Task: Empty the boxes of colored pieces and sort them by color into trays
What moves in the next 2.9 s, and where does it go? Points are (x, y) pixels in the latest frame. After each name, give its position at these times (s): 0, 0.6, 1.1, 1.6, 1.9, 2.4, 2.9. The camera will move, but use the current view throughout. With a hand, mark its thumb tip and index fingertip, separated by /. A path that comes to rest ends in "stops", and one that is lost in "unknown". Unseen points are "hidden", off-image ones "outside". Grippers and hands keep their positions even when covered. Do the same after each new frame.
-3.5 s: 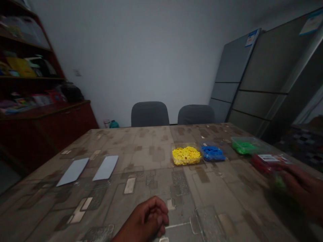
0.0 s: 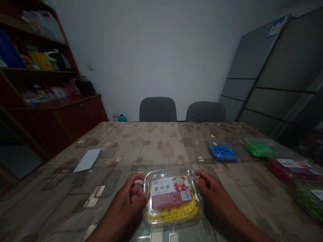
clear box of yellow pieces: (171, 206) (171, 215) (171, 225) (170, 226) (171, 226) (172, 227) (171, 229)
clear labeled lid of the yellow box: (171, 192) (170, 207) (168, 219) (168, 219) (167, 221) (167, 222) (167, 224)
left hand: (152, 189)/(146, 181) (150, 198)/(149, 199) (153, 211)/(149, 206) (148, 195)/(147, 206) (146, 200)/(145, 210) (145, 202)/(144, 215) (145, 204)/(146, 210)
right hand: (193, 179)/(188, 178) (189, 188)/(181, 185) (187, 187)/(189, 201) (187, 185)/(188, 200) (186, 183)/(190, 199) (183, 183)/(192, 198) (188, 182)/(186, 199)

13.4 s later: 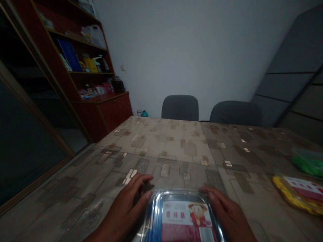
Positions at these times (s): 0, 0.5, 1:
clear labeled lid of the blue box: (186, 221) (179, 223) (178, 224)
left hand: (151, 189)/(153, 180) (157, 193)/(156, 198) (157, 192)/(154, 197)
right hand: (207, 191)/(197, 192) (201, 192)/(193, 194) (199, 192)/(192, 196)

